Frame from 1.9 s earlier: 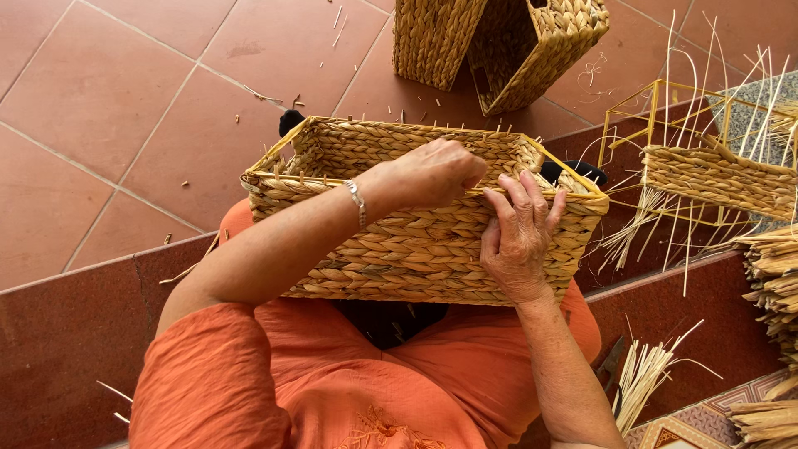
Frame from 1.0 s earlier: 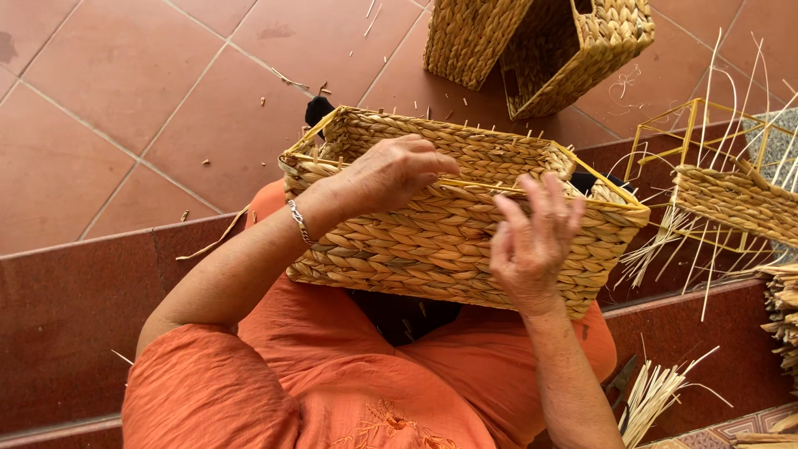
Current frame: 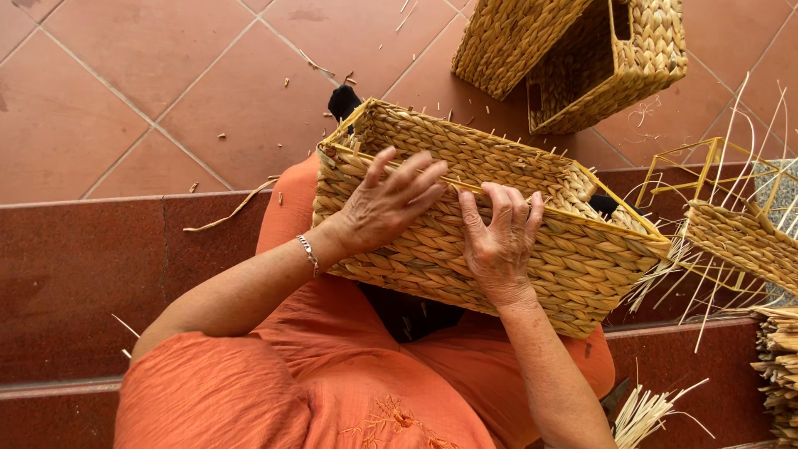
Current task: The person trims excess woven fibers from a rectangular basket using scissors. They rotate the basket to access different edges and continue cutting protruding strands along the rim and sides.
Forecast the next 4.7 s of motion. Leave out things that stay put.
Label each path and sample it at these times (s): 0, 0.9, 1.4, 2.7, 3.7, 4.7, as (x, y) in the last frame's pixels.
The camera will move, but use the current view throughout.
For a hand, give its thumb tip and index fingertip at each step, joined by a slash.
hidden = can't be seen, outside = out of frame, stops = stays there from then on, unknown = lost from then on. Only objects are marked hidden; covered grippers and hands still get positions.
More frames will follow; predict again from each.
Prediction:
rectangular woven basket with yellow wire rim: (484, 220) (473, 210) (476, 211) (473, 223) (479, 228) (463, 214)
left hand: (419, 206)/(442, 182) (369, 178)/(373, 148) (379, 183)/(391, 160) (366, 156)/(366, 155) (367, 161)/(373, 152) (324, 157)/(339, 136)
right hand: (473, 216)/(463, 191) (441, 193)/(431, 169) (441, 197)/(423, 174) (408, 188)/(406, 162) (445, 182)/(461, 148) (457, 165)/(457, 167)

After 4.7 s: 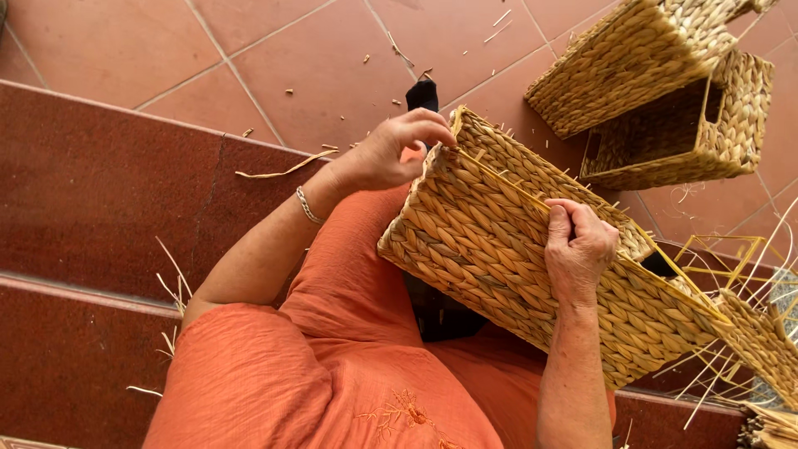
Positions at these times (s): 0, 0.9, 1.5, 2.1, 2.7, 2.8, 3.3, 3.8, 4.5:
rectangular woven basket with yellow wire rim: (549, 252) (548, 250) (546, 251) (548, 259) (549, 260) (550, 257) (547, 270) (532, 274) (548, 266)
left hand: (429, 157)/(452, 142) (459, 157)/(460, 144) (464, 163)/(460, 155) (463, 152)/(464, 158) (457, 142)/(449, 143) (459, 142)/(453, 142) (449, 154)/(431, 148) (436, 143)/(420, 151) (447, 171)/(440, 164)
right hand: (552, 203)/(549, 205) (557, 200)/(559, 194) (478, 195)/(468, 163) (473, 194)/(462, 161) (470, 200)/(462, 168) (469, 201)/(460, 170) (446, 214)/(457, 180) (496, 246)/(497, 233) (683, 365)/(649, 328)

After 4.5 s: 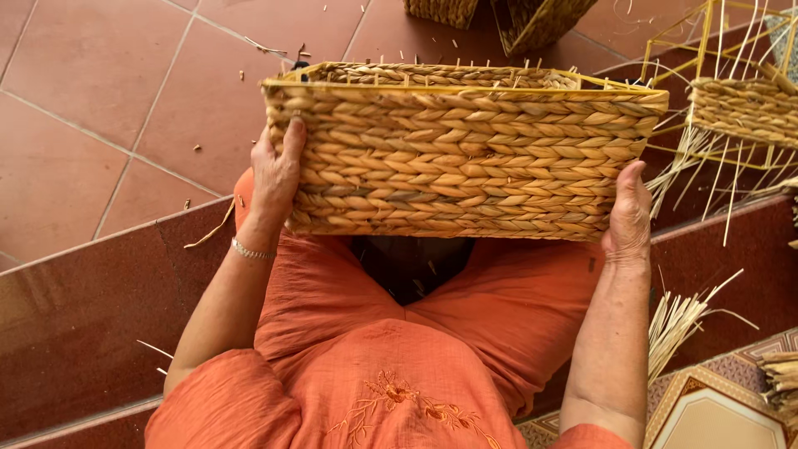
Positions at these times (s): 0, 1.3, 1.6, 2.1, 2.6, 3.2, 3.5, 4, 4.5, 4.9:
rectangular woven basket with yellow wire rim: (459, 152) (416, 111) (415, 104) (441, 138) (470, 195) (451, 281) (419, 307) (412, 287) (415, 276) (424, 277)
left hand: (296, 122)/(302, 119) (499, 198)/(485, 162) (556, 210)/(532, 190) (463, 165)/(439, 167) (327, 207)/(315, 188) (278, 255)/(301, 208) (333, 256)/(322, 236) (311, 254)/(305, 242) (318, 234)/(312, 221) (330, 245)/(336, 225)
right hand: (644, 168)/(614, 150) (543, 194)/(530, 187) (546, 190)/(535, 188) (621, 167)/(621, 163) (611, 240)/(621, 214) (598, 332)/(627, 328) (418, 306)/(416, 298) (367, 239)/(343, 223) (372, 240)/(338, 224) (373, 242)/(348, 233)

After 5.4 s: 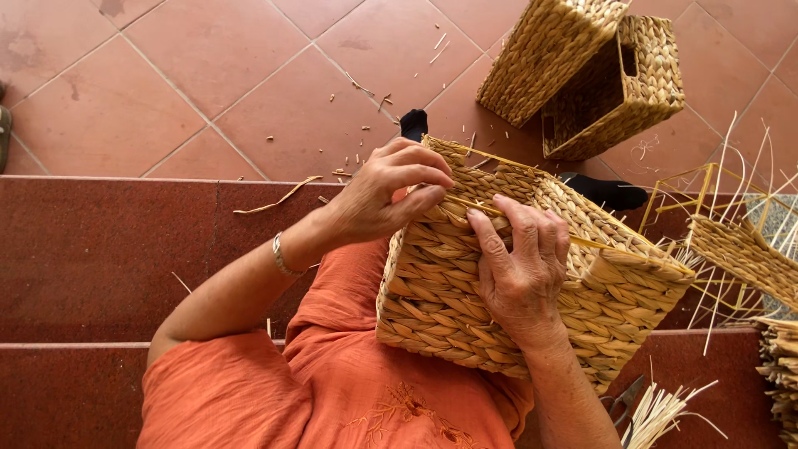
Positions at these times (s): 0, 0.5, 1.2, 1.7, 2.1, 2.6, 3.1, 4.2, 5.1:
rectangular woven basket with yellow wire rim: (526, 266) (522, 265) (503, 240) (488, 229) (480, 225) (537, 277) (526, 298) (527, 299) (506, 296)
left hand: (442, 195)/(450, 184) (480, 186)/(477, 181) (503, 183)/(494, 181) (468, 194)/(463, 190) (467, 200)/(454, 193) (464, 231)/(441, 221) (584, 285)/(649, 278) (621, 279)/(623, 270) (586, 268)/(598, 253)
right hand: (485, 237)/(473, 211) (492, 236)/(481, 205) (489, 221)/(479, 194) (486, 223)/(474, 196) (489, 218)/(492, 189) (494, 280)/(492, 258) (643, 322)/(660, 309) (641, 310)/(658, 293) (656, 315)/(679, 299)

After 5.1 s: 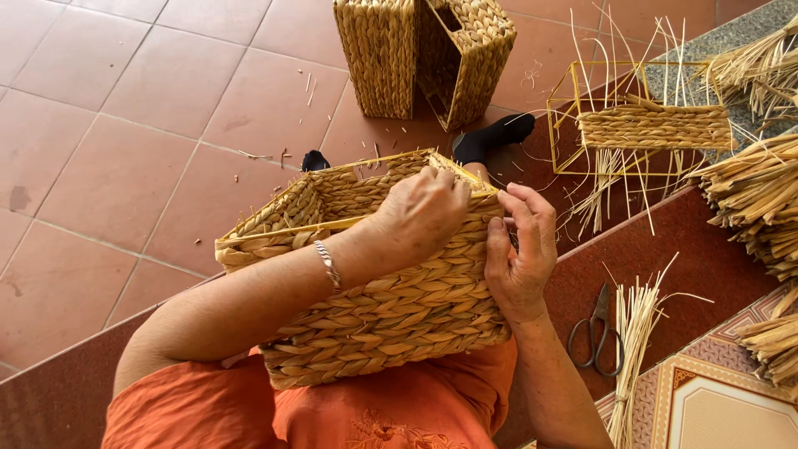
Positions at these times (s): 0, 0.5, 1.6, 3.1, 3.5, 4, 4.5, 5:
rectangular woven basket with yellow wire rim: (372, 272) (371, 267) (380, 258) (386, 200) (375, 206) (374, 204) (365, 196) (367, 193)
left hand: (441, 209)/(443, 190) (448, 198)/(442, 196) (381, 191)/(378, 147) (279, 234)/(254, 206) (329, 244)/(330, 218) (330, 250)/(341, 212) (325, 264)/(336, 226) (321, 270)/(334, 236)
right hand: (496, 218)/(500, 195) (512, 210)/(506, 188) (516, 228)/(525, 187) (494, 268)/(509, 237) (485, 277)/(496, 246) (467, 277)/(497, 242) (361, 258)/(343, 233) (365, 262)/(349, 230)

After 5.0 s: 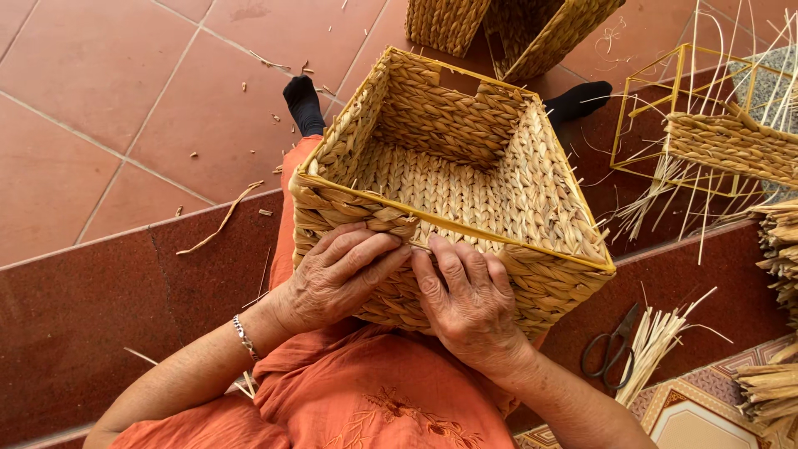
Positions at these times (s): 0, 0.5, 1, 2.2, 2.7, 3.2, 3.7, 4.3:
rectangular woven basket with yellow wire rim: (449, 200) (447, 194) (446, 194) (468, 200) (451, 178) (428, 158) (430, 182) (435, 199)
left hand: (376, 278)/(403, 248) (382, 262)/(409, 236) (376, 195)/(371, 163) (426, 272)/(403, 279) (415, 317)/(404, 309) (418, 282)/(404, 278) (367, 231)/(367, 213) (341, 201)/(335, 185)
right hand: (430, 280)/(423, 244) (431, 276)/(421, 256) (535, 281)/(609, 264) (594, 278)/(613, 200) (581, 267)/(587, 237) (561, 228)/(546, 219) (547, 225)/(540, 217) (458, 219)/(457, 216)

